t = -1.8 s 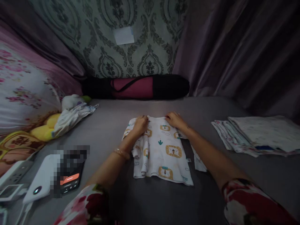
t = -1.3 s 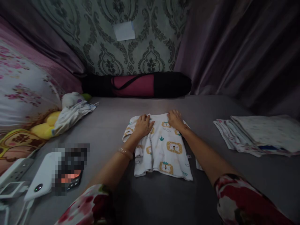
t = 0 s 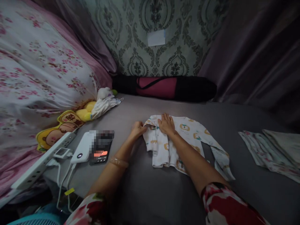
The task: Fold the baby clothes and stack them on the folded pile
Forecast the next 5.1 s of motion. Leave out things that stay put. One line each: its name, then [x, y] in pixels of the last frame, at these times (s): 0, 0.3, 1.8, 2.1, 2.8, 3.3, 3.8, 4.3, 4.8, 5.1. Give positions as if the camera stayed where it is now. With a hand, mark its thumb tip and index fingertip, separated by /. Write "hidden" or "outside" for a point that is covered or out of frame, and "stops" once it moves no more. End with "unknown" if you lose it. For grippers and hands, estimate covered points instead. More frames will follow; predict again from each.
right hand: [159, 120]/[162, 115] [159, 119]/[162, 115] [153, 120]/[155, 116] [152, 121]/[155, 115] [154, 121]/[155, 115] [152, 121]/[155, 115] [185, 123]/[183, 118] [214, 153]/[220, 157] [237, 149]/[230, 146] [250, 154]/[242, 150]

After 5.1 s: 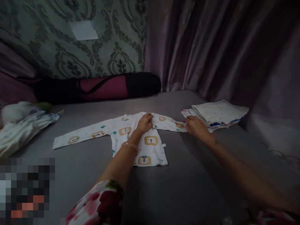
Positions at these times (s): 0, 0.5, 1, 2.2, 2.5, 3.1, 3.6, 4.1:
left hand: [151, 120]/[154, 117] [150, 119]/[154, 117] [155, 119]/[154, 115] [157, 125]/[154, 115] [154, 125]/[151, 115] [130, 122]/[125, 116] [112, 142]/[108, 144] [119, 162]/[116, 166]
right hand: [188, 126]/[184, 124] [187, 118]/[189, 118] unknown

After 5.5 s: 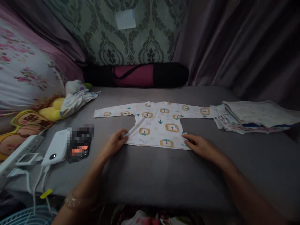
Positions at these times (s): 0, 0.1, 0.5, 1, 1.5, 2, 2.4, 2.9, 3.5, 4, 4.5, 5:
left hand: [127, 137]/[128, 134] [127, 136]/[128, 134] [186, 152]/[183, 150] [191, 147]/[188, 148] [193, 152]/[190, 152] [163, 137]/[166, 136] [136, 115]/[135, 117] [135, 114]/[135, 115] [134, 113]/[133, 113] [142, 125]/[142, 124] [147, 144]/[150, 145] [151, 141]/[149, 146]
right hand: [186, 141]/[182, 136] [186, 141]/[182, 137] [188, 117]/[185, 117] [189, 114]/[186, 113] [173, 113]/[172, 109] [166, 130]/[165, 121] [169, 148]/[165, 135] [148, 119]/[147, 114] [134, 131]/[136, 121] [149, 155]/[142, 150] [185, 144]/[183, 140] [185, 141]/[185, 140]

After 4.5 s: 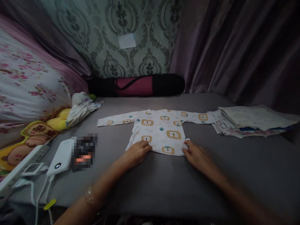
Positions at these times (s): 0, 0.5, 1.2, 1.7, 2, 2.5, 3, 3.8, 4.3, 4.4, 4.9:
left hand: [149, 150]/[151, 151] [152, 148]/[151, 152] [153, 129]/[149, 121] [150, 142]/[149, 132] [147, 146]/[147, 134] [157, 140]/[158, 135] [153, 117]/[150, 113] unknown
right hand: [185, 149]/[184, 146] [186, 146]/[185, 145] [165, 126]/[166, 120] [169, 140]/[166, 131] [170, 145]/[167, 134] [162, 143]/[158, 135] [163, 116]/[166, 111] [169, 117]/[175, 113] [184, 116]/[187, 114] [194, 113]/[194, 112] [219, 115]/[221, 114]

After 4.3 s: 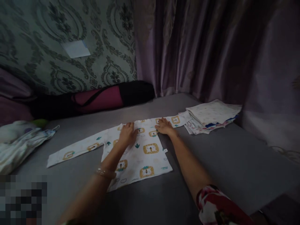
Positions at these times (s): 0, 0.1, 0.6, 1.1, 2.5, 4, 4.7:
left hand: [136, 130]/[134, 124] [144, 128]/[144, 123] [155, 126]/[154, 121] [159, 130]/[154, 120] [115, 119]/[125, 124] [118, 129]/[116, 123] [129, 130]/[124, 124]
right hand: [157, 123]/[160, 119] [166, 118]/[167, 116] [187, 116]/[188, 114] [184, 108]/[186, 106] [136, 122]/[135, 116] [142, 126]/[147, 119] [131, 130]/[130, 124]

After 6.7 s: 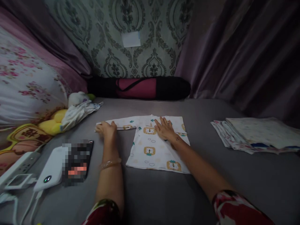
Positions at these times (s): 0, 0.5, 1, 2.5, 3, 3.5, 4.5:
left hand: [112, 122]/[106, 124] [103, 127]/[95, 128] [102, 120]/[99, 119] [150, 107]/[151, 107] [142, 123]/[145, 116] unknown
right hand: [155, 126]/[155, 120] [145, 125]/[147, 119] [139, 122]/[138, 120] [171, 110]/[164, 116] [170, 118]/[171, 111] [175, 121]/[177, 114] [177, 122]/[178, 117]

